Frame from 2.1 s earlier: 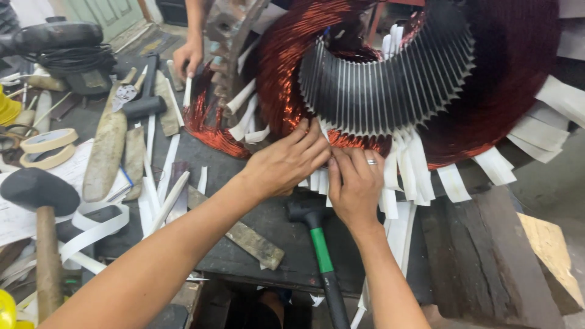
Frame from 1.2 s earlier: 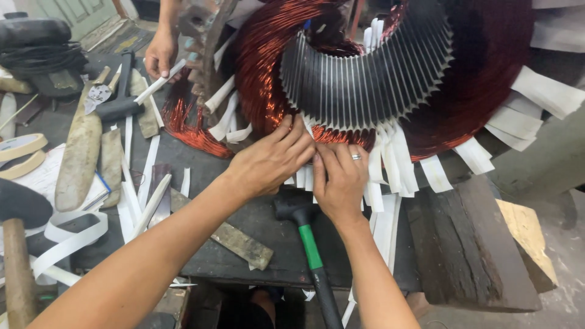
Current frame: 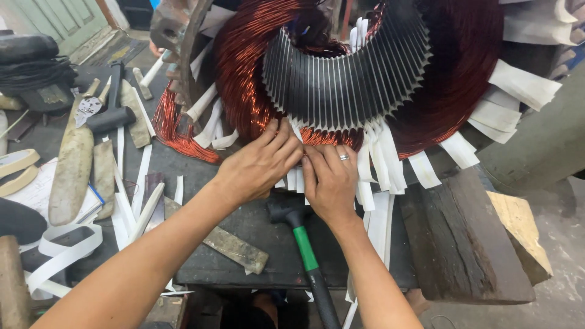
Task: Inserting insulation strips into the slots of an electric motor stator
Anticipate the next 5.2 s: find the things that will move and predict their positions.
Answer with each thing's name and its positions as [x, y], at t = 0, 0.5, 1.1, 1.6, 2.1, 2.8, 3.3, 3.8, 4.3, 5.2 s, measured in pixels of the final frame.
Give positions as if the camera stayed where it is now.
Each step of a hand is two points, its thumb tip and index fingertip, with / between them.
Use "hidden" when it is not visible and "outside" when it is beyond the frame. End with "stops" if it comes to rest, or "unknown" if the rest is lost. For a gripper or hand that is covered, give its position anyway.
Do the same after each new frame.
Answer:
left hand: [269, 171]/[295, 139] [268, 171]/[294, 140] [273, 170]/[297, 140] [270, 172]/[295, 141] [269, 174]/[295, 140] [266, 176]/[294, 140] [270, 172]/[294, 140] [268, 174]/[295, 141] [268, 174]/[296, 140] [282, 169]/[294, 140]
right hand: [304, 157]/[304, 147] [305, 155]/[304, 147] [305, 157]/[304, 147] [305, 156]/[305, 146] [306, 156]/[304, 145] [305, 157]/[304, 145] [305, 157]/[303, 145] [305, 156]/[303, 145] [311, 160]/[309, 140] [227, 307]/[217, 298]

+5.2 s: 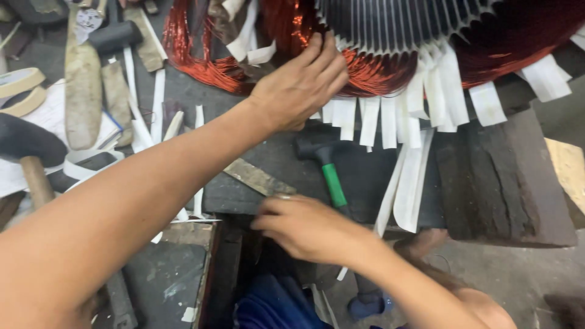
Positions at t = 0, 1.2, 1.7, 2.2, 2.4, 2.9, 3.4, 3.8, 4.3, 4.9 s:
long white insulation strip: [199, 164] [385, 23] [339, 40] [348, 49] [347, 46] [361, 109] [353, 119] [352, 111] [332, 122] [326, 122]
left hand: [322, 97]/[340, 61] [308, 100]/[341, 63] [300, 110]/[335, 69] [305, 104]/[338, 66] [300, 107]/[336, 67] [304, 102]/[335, 66] [309, 97]/[331, 65] [303, 94]/[329, 60] [304, 92]/[322, 67] [314, 99]/[326, 84]
right hand: [265, 234]/[253, 226] [386, 34]/[378, 31] [344, 40]/[336, 42] [346, 33]/[336, 39] [346, 32]/[336, 40] [335, 32]/[330, 36] [327, 31]/[328, 38] [328, 24]/[328, 37] [329, 32]/[329, 39] [325, 30]/[327, 36]

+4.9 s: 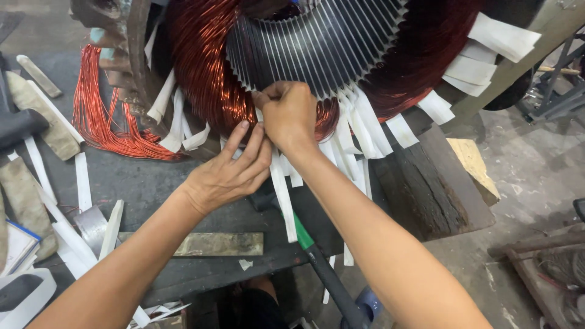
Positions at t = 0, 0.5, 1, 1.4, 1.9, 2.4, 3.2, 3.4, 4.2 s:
long white insulation strip: [279, 178] [273, 175] [270, 163] [267, 166] [260, 172] [251, 167] [236, 157] [234, 159] [245, 159]
left hand: [262, 163]/[270, 146] [262, 163]/[272, 146] [242, 199]/[259, 182] [285, 118]/[267, 97] [288, 105]/[261, 81] [278, 85]/[256, 53] [255, 48]/[238, 34] [246, 46]/[231, 38] [285, 62]/[253, 51]
right hand: [255, 95]/[258, 98] [256, 93]/[257, 97] [297, 141]/[294, 131] [295, 146]/[296, 126] [303, 142]/[302, 127] [312, 144]/[307, 127] [294, 135]/[292, 130] [284, 134]/[286, 117] [287, 133]/[286, 125]

